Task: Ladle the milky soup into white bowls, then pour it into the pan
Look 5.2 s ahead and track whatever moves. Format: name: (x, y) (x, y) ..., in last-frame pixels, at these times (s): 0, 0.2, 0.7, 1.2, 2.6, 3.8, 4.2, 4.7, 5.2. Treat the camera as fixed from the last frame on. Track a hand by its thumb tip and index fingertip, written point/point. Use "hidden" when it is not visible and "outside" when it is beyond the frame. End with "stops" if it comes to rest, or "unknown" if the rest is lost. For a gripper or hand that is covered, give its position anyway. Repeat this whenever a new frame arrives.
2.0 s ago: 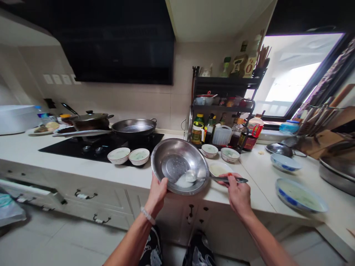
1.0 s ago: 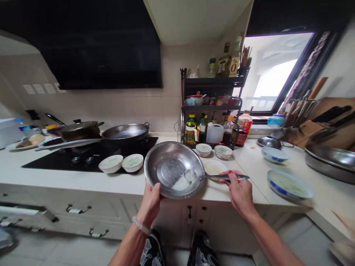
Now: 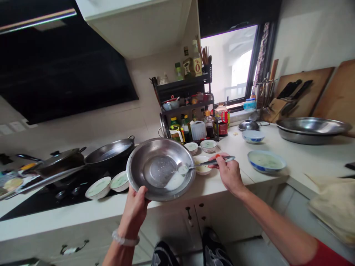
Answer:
steel ladle: (205, 163) (208, 162) (210, 159) (210, 157) (223, 158) (199, 160) (200, 160) (200, 160) (220, 153)
right hand: (215, 153)/(213, 159) (219, 151)/(216, 157) (222, 149)/(219, 155) (221, 147)/(219, 152) (234, 155)/(227, 156) (208, 149)/(208, 154) (209, 150)/(207, 155) (209, 150)/(209, 155) (229, 145)/(228, 149)

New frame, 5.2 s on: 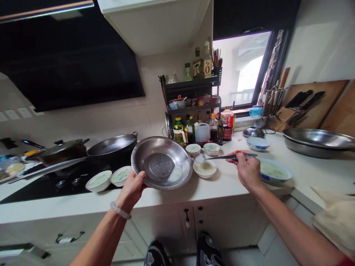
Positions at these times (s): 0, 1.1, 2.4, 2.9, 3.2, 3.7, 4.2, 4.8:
stainless steel basin: (162, 163) (163, 164) (162, 164) (162, 162) (164, 157) (179, 147) (196, 141) (205, 141)
steel ladle: (225, 157) (196, 169) (208, 161) (225, 163) (221, 171) (230, 168) (233, 164) (213, 159)
left hand: (148, 175)/(143, 169) (148, 176)/(144, 168) (148, 176)/(144, 168) (148, 174)/(144, 168) (151, 170)/(149, 156) (165, 151)/(165, 134) (178, 145)/(182, 126) (185, 145)/(193, 123)
right hand: (235, 150)/(233, 154) (204, 160)/(202, 165) (218, 152)/(218, 157) (233, 160)/(230, 162) (228, 176)/(222, 175) (239, 175)/(233, 171) (244, 177)/(238, 175) (226, 182)/(216, 178)

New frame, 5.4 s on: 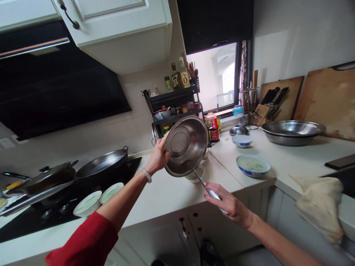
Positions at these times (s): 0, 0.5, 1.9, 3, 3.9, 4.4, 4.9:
stainless steel basin: (186, 146) (187, 146) (174, 143) (167, 147) (134, 194) (147, 182) hidden
steel ladle: (204, 185) (200, 178) (208, 185) (209, 171) (225, 175) (220, 176) (216, 176)
left hand: (167, 153)/(171, 133) (167, 153)/(171, 131) (158, 153)/(156, 132) (154, 159)/(146, 141) (115, 219)/(110, 216) (136, 198)/(131, 194) unknown
right hand: (217, 201)/(205, 198) (214, 198)/(202, 194) (224, 206)/(211, 201) (220, 184)/(212, 181) (234, 177)/(231, 175) (227, 177)/(228, 176) (222, 177)/(224, 177)

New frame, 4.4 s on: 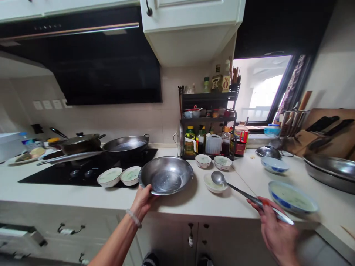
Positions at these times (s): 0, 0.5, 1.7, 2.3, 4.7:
steel ladle: (247, 196) (241, 193) (183, 180) (179, 181) (179, 181)
right hand: (263, 200)/(260, 199) (255, 198)/(254, 198) (185, 176)/(188, 177) (186, 250)/(185, 235) unknown

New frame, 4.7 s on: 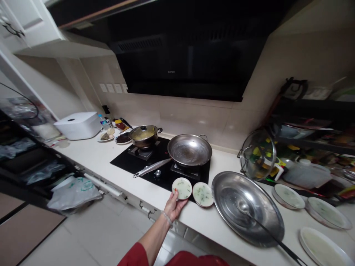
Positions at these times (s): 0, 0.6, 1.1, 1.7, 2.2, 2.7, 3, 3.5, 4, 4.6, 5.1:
small white patterned bowl: (182, 188) (182, 191) (172, 187) (169, 183) (166, 181) (165, 180) (164, 175) (169, 147) (176, 142) (178, 142) (177, 136)
small white patterned bowl: (203, 194) (203, 194) (203, 194) (203, 194) (203, 198) (201, 199) (205, 187) (205, 157) (199, 148) (196, 149) (198, 143)
left hand: (178, 188)/(177, 186) (177, 192)/(175, 191) (166, 190)/(166, 188) (164, 184)/(165, 183) (163, 182)/(164, 181) (162, 181)/(162, 181) (160, 174)/(162, 174) (164, 145)/(167, 148) (173, 139)/(174, 141) (177, 138)/(177, 141) (181, 138)/(178, 134)

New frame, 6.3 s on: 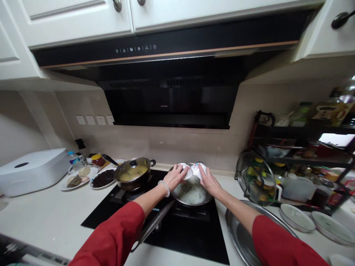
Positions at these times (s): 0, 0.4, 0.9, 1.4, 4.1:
small white patterned bowl: (185, 171) (185, 172) (178, 173) (189, 177) outside
small white patterned bowl: (199, 171) (198, 171) (206, 177) (225, 177) outside
left hand: (184, 182)/(189, 168) (183, 183)/(189, 168) (178, 164)/(176, 169) (182, 169)/(183, 174) outside
right hand: (202, 179)/(198, 165) (203, 180)/(198, 166) (209, 175)/(212, 172) (229, 181)/(230, 177) outside

